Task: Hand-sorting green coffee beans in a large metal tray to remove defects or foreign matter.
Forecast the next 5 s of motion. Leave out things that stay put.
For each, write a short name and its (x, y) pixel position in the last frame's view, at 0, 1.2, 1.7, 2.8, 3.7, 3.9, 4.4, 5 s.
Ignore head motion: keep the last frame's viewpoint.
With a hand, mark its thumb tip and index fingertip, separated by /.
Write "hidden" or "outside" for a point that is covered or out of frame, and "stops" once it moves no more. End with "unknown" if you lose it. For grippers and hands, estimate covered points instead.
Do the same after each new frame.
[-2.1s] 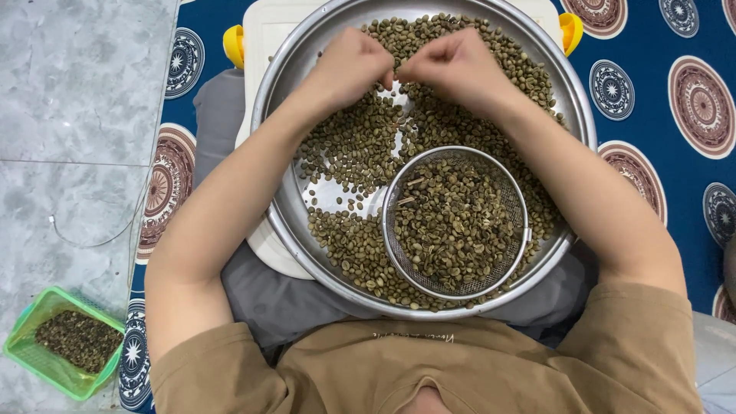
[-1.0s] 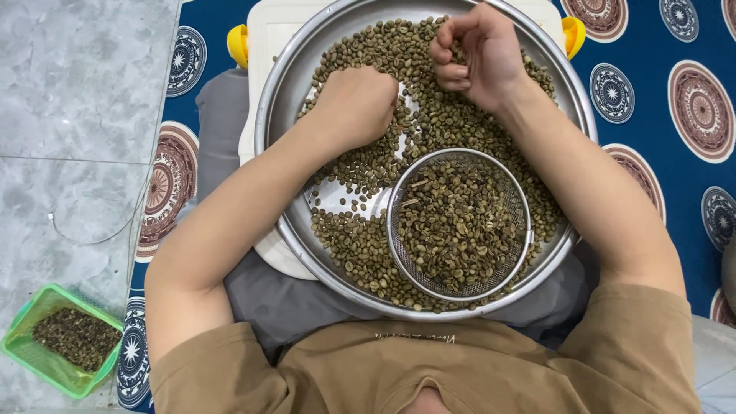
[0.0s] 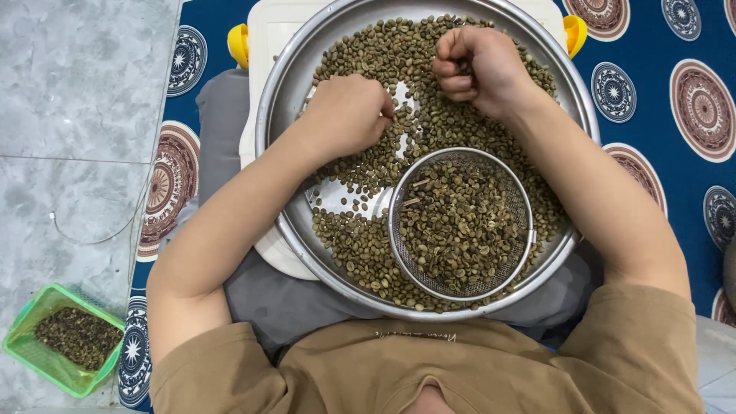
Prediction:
left hand: (375, 116)/(380, 122) (381, 100)/(383, 102) (369, 113)/(365, 112) (389, 86)/(387, 86) (377, 116)/(376, 121) (380, 112)/(375, 118) (366, 70)/(366, 85) (371, 38)/(384, 41)
right hand: (453, 50)/(445, 56) (456, 52)/(449, 58) (416, 103)/(409, 98) (414, 118)/(407, 112) (453, 35)/(478, 60) (422, 75)/(449, 102) (413, 107)/(410, 102) (440, 33)/(428, 51)

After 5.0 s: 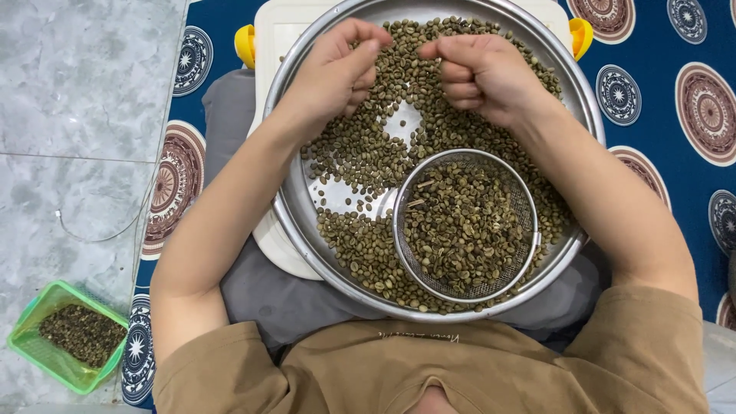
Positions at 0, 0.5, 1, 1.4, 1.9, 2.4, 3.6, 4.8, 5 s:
pile of green coffee beans: (438, 110) (438, 110) (438, 110) (424, 107) (400, 120) stops
left hand: (376, 43)/(389, 45) (476, 145)/(483, 181) (453, 207)/(519, 149) (509, 257)/(543, 197) (332, 90)/(335, 86) (329, 93)/(332, 85) (321, 76)/(312, 47) (331, 91)/(330, 92) (331, 109)/(323, 108)
right hand: (444, 38)/(432, 55) (497, 311)/(450, 290) (554, 145)/(526, 160) (369, 101)/(354, 50) (367, 77)/(351, 71) (391, 88)/(383, 89) (360, 100)/(345, 97) (356, 100)/(358, 101) (357, 102)/(357, 99)

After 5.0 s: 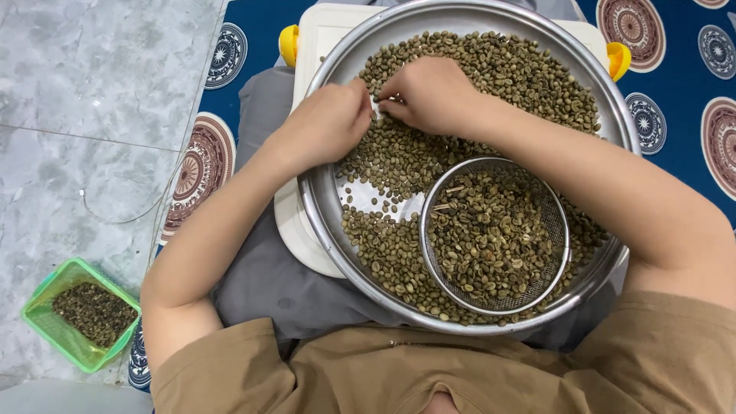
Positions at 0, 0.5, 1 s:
left hand: (366, 112)/(358, 110) (349, 55)/(349, 78) (342, 100)/(342, 97)
right hand: (390, 107)/(391, 103) (391, 70)/(381, 84) (380, 100)/(378, 93)

